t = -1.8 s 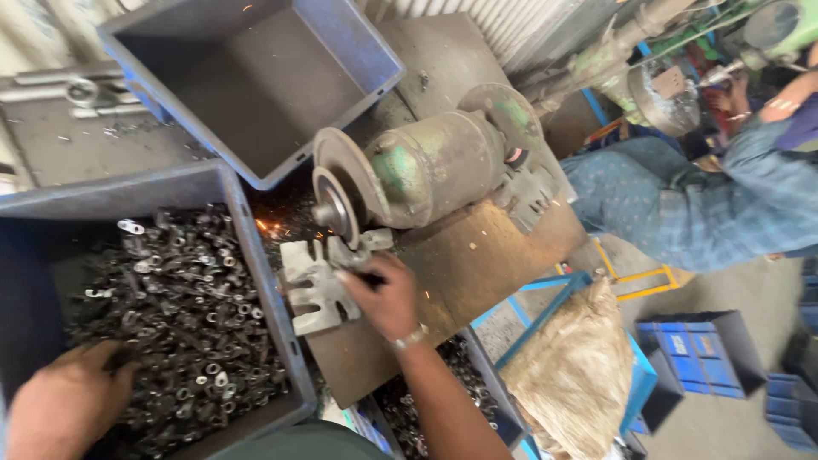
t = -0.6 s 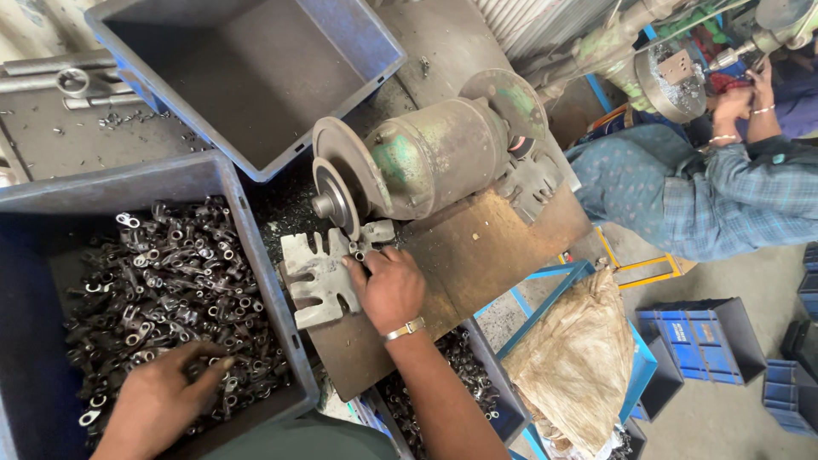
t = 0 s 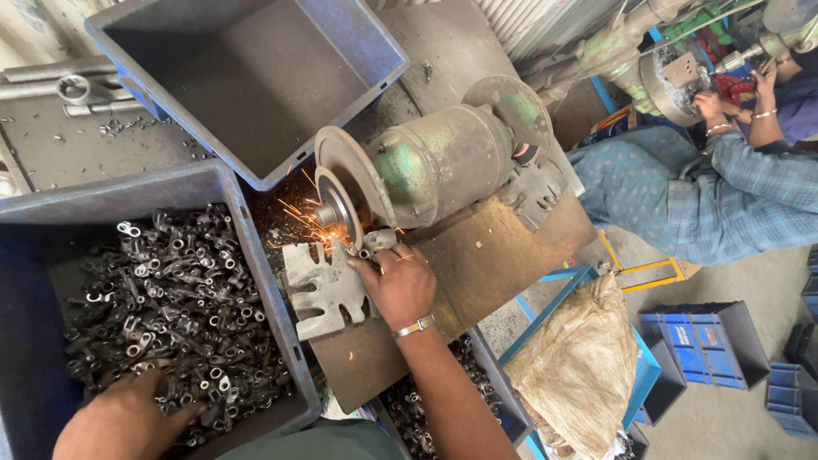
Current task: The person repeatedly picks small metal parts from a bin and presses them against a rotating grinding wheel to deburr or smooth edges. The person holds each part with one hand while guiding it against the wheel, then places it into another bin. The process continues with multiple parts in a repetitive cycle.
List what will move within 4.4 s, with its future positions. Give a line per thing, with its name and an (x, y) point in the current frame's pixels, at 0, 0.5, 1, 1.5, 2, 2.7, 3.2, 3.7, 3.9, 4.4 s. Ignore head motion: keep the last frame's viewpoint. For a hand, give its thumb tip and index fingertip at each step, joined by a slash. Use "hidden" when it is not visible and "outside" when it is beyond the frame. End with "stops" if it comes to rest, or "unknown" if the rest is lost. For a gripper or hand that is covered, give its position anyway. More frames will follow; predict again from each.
small dark metal lever: (368, 258) (371, 290) (497, 353) hidden hidden hidden hidden hidden hidden hidden
small dark metal lever: hidden hidden hidden (373, 311) (368, 269) (358, 270) (345, 326) hidden hidden hidden
small dark metal lever: hidden hidden hidden hidden (252, 371) (253, 385) (294, 330) (365, 259) (371, 261) hidden
left hand: (203, 404)/(154, 373) (193, 401)/(170, 373) (241, 396)/(240, 381) (292, 362)/(286, 351) (281, 371)/(272, 358) (281, 379)/(274, 369) (310, 344)/(304, 327) (307, 368)/(302, 354) (297, 371)/(288, 360) (307, 349)/(301, 337)
right hand: (352, 262)/(377, 263) (377, 307)/(388, 293) (466, 359)/(478, 343) (356, 315)/(373, 305) (358, 271)/(374, 269) (355, 277)/(373, 277) (354, 336)/(363, 328) (365, 274)/(378, 255) (371, 276)/(388, 263) (358, 364)/(363, 355)

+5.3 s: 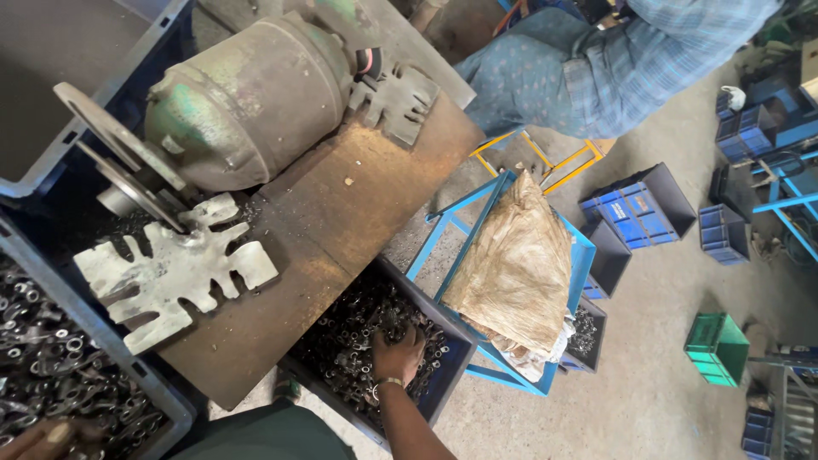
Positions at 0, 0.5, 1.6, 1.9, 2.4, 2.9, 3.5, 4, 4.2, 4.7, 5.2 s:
small dark metal lever: hidden hidden hidden hidden (278, 397) (197, 281) (183, 233) (171, 308) hidden hidden hidden
small dark metal lever: hidden hidden hidden hidden hidden hidden hidden outside (103, 348) (195, 254) (191, 234)
left hand: (90, 385)/(114, 401) (124, 388)/(139, 398) (124, 409)/(134, 417) (117, 408)/(122, 418) (161, 395)/(150, 417) (74, 370)/(59, 365) outside (12, 368)/(15, 360) (55, 375)/(67, 353) (79, 375)/(74, 356) (85, 401)/(79, 384)
right hand: (376, 324)/(410, 314) (352, 292)/(376, 276) (345, 430)/(339, 385) (398, 412)/(388, 385) (266, 403)/(272, 368) (169, 294)/(198, 273) (160, 241)/(189, 232) (146, 322)/(150, 301) (89, 382)/(109, 358) (172, 263)/(207, 251) (177, 241)/(208, 235)

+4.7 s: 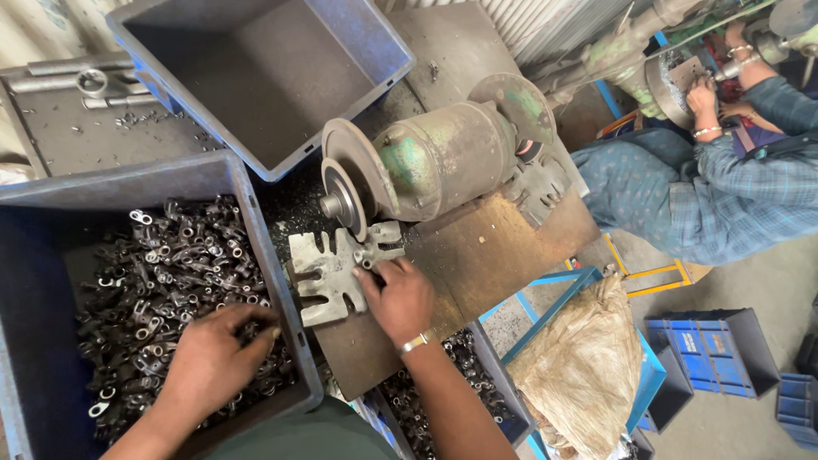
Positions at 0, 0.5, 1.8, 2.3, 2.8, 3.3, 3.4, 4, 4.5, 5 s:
small dark metal lever: (371, 268) (373, 252) (356, 318) hidden hidden hidden hidden hidden hidden hidden
small dark metal lever: hidden hidden (299, 321) (371, 272) (374, 256) (368, 260) (368, 271) hidden hidden hidden
small dark metal lever: hidden hidden hidden hidden hidden hidden hidden (317, 365) (375, 267) (376, 251)
left hand: (277, 334)/(276, 318) (260, 354)/(256, 339) (282, 324)/(287, 307) (262, 370)/(258, 353) (227, 392)/(232, 383) (228, 390)/(240, 367) (229, 395)/(240, 365) (294, 356)/(282, 357) (274, 368)/(260, 354) (269, 380)/(259, 367)
right hand: (356, 270)/(377, 269) (363, 254)/(384, 257) (325, 336)/(335, 308) (356, 271)/(377, 268) (361, 258)/(384, 261) (365, 278)/(376, 270) (376, 290)/(381, 273) (361, 378)/(379, 338) (364, 272)/(384, 274) (363, 254)/(386, 255)

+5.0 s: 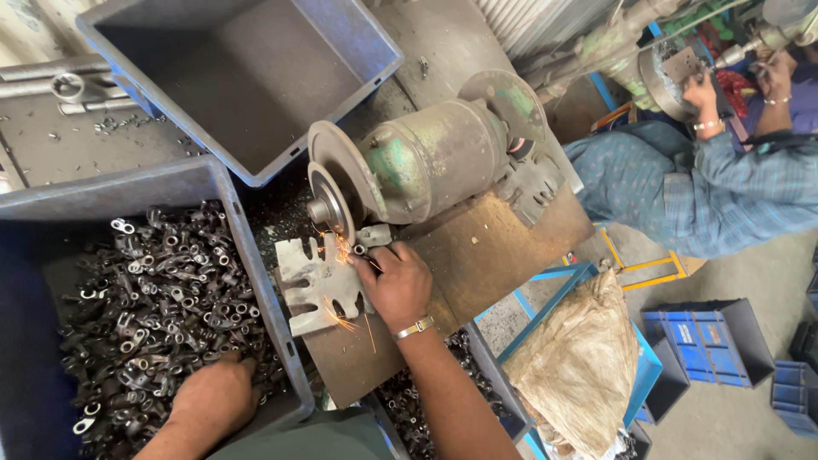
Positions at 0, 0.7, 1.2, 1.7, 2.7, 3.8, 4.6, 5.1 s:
small dark metal lever: (364, 256) (367, 337) hidden hidden hidden hidden hidden hidden
small dark metal lever: hidden (253, 377) (360, 283) (357, 259) (354, 334) hidden hidden hidden
small dark metal lever: hidden hidden hidden hidden hidden (353, 289) (365, 257) (394, 279)
left hand: (259, 388)/(249, 375) (267, 382)/(260, 359) (202, 391)/(210, 359) (133, 403)/(93, 399) (150, 409)/(122, 403) (202, 332)/(185, 335) (193, 391)/(166, 392) unknown
right hand: (351, 259)/(374, 260) (355, 326)/(355, 312) (344, 294)/(364, 286) (344, 259)/(363, 260) (350, 316)/(347, 298) (332, 293)/(355, 284) (351, 260)/(376, 264) (366, 282)/(372, 278)

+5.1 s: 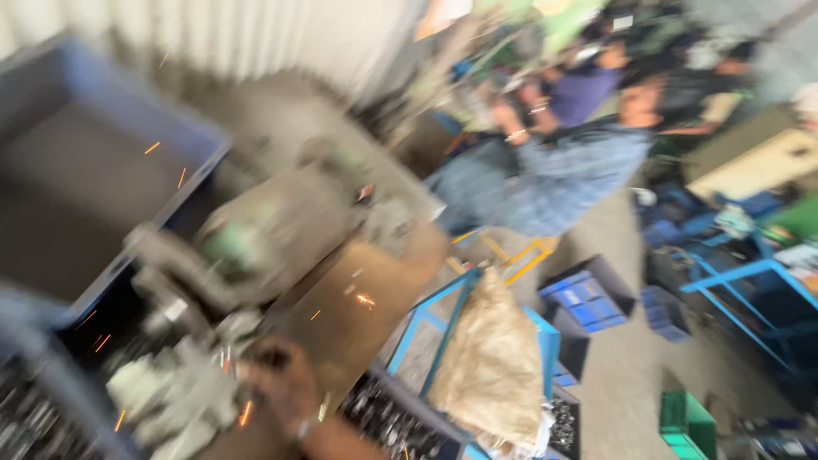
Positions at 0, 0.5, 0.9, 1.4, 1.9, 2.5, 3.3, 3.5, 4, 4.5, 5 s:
small dark metal lever: (266, 360) (255, 421) hidden hidden hidden hidden hidden hidden hidden hidden hidden
small dark metal lever: hidden hidden outside (230, 366) (227, 348) (214, 367) hidden hidden hidden hidden hidden
small dark metal lever: hidden hidden hidden hidden hidden hidden hidden hidden outside (222, 361) (227, 351)
right hand: (234, 376)/(243, 368) (255, 407)/(250, 391) outside (212, 378)/(239, 362) (208, 360)/(240, 349) (206, 381)/(226, 365) (311, 423)/(319, 398) (250, 450)/(261, 424) outside (208, 367)/(232, 360) (208, 355)/(229, 341)

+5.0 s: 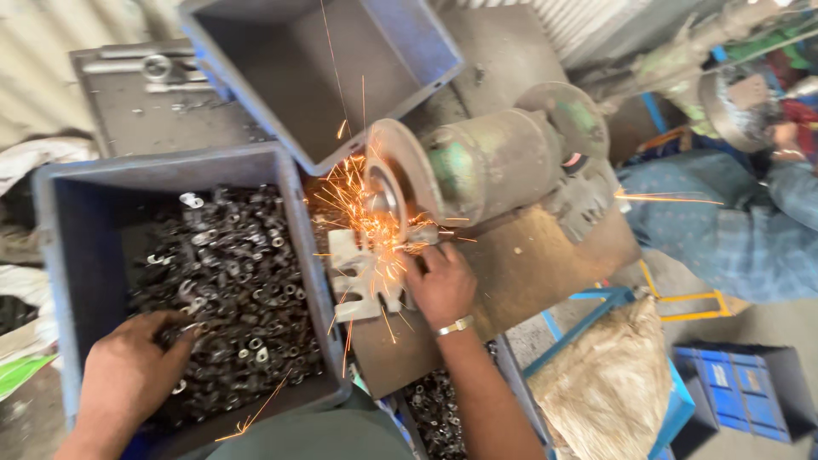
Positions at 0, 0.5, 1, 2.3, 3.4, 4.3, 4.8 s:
small dark metal lever: (414, 257) (416, 292) (405, 303) hidden hidden hidden hidden
small dark metal lever: hidden hidden hidden hidden hidden (335, 338) (399, 261)
left hand: (205, 329)/(189, 317) (232, 342)/(232, 329) (259, 347)/(249, 321) (248, 344)/(234, 328) (216, 329)/(201, 301) (307, 333)/(310, 330) (322, 360)/(318, 344)
right hand: (400, 253)/(418, 249) (397, 286)/(415, 285) (398, 305)/(411, 292) (391, 265)/(411, 265) (395, 265)/(416, 269) (324, 360)/(338, 332) (386, 263)/(404, 272)

